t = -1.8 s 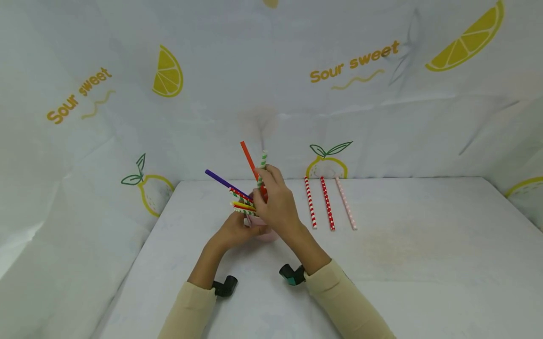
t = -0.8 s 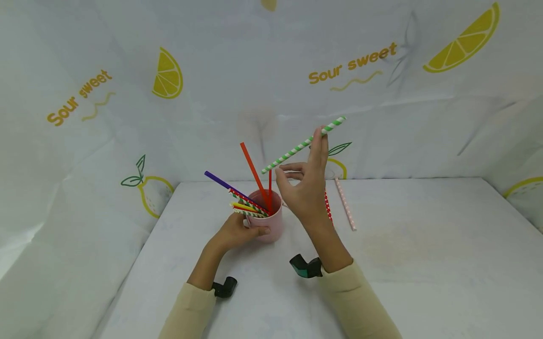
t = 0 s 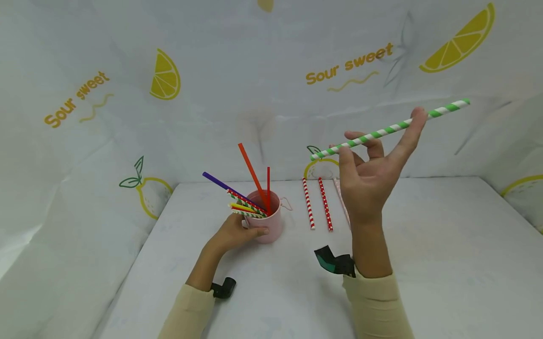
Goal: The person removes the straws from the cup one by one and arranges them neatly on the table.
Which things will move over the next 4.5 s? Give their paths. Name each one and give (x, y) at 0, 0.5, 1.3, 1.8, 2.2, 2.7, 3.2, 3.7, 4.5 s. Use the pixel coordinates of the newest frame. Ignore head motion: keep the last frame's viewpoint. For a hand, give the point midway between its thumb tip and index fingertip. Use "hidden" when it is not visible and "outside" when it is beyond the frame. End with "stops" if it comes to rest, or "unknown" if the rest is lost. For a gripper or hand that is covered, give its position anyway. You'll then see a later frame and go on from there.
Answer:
light green and white striped straw: (385, 131) (408, 120) (401, 143) (391, 167) (381, 179) (372, 190) (367, 197) (364, 198) (364, 201)
right hand: (391, 131) (412, 130) (415, 153) (405, 172) (395, 185) (384, 194) (380, 198) (377, 200) (375, 204)

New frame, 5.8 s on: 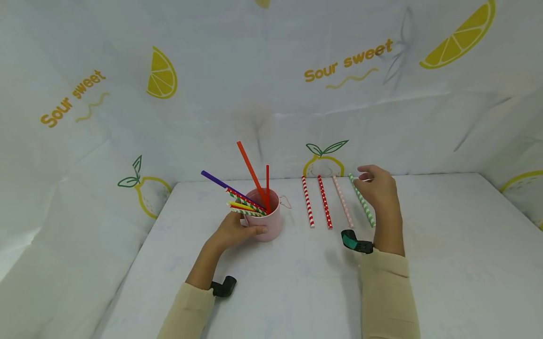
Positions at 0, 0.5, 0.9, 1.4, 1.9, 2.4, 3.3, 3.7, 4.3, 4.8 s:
red straw with white dots: (243, 199) (243, 199) (243, 199) (243, 199) (243, 199) (237, 200) (247, 202) (247, 199) (250, 193) (254, 180)
right hand: (364, 175) (321, 170) (273, 189) (253, 202) (253, 206) (251, 208) (254, 209) (254, 212) (258, 205) (259, 192)

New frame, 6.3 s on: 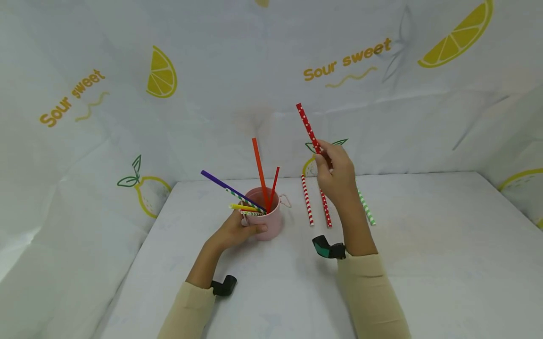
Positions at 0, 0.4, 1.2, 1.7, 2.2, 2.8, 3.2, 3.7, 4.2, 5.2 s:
red straw with white dots: (313, 138) (347, 141) (389, 171) (379, 187) (378, 194) (376, 193) (376, 193) (379, 197) stops
right hand: (323, 149) (358, 149) (400, 175) (390, 190) (388, 196) (386, 197) (384, 195) (367, 179) (329, 169) (252, 212)

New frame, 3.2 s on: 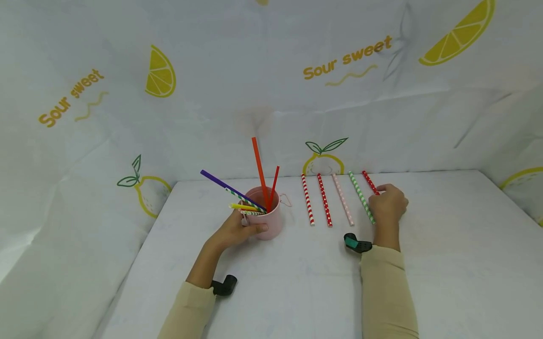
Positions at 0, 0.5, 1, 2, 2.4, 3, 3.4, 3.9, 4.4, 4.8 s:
yellow straw: (243, 208) (243, 208) (243, 208) (243, 208) (241, 205) (247, 204) (251, 194) (264, 182) (273, 167) (277, 159)
right hand: (384, 194) (368, 178) (330, 168) (252, 212) (251, 213) (254, 210) (259, 204) (265, 188) (274, 169) (279, 162)

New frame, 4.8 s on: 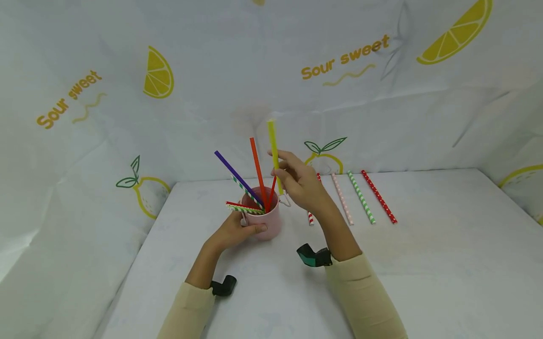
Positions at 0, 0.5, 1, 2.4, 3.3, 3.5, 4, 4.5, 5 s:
yellow straw: (276, 159) (293, 144) (334, 143) (394, 180) (396, 190) stops
right hand: (277, 163) (306, 152) (347, 148) (404, 182) (403, 194) (404, 194) (405, 194) (407, 193) (404, 183)

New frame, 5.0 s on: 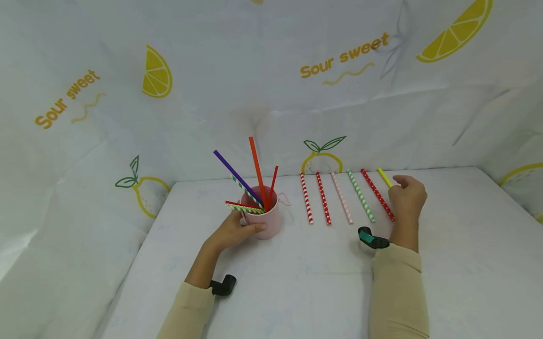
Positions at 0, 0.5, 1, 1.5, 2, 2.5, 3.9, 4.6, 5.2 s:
thin plain red straw: (272, 187) (272, 187) (272, 187) (272, 186) (264, 192) (253, 198) (263, 183) (278, 185) (295, 246)
right hand: (404, 182) (353, 165) (297, 175) (273, 191) (268, 201) (260, 213) (267, 191) (284, 179) (296, 242)

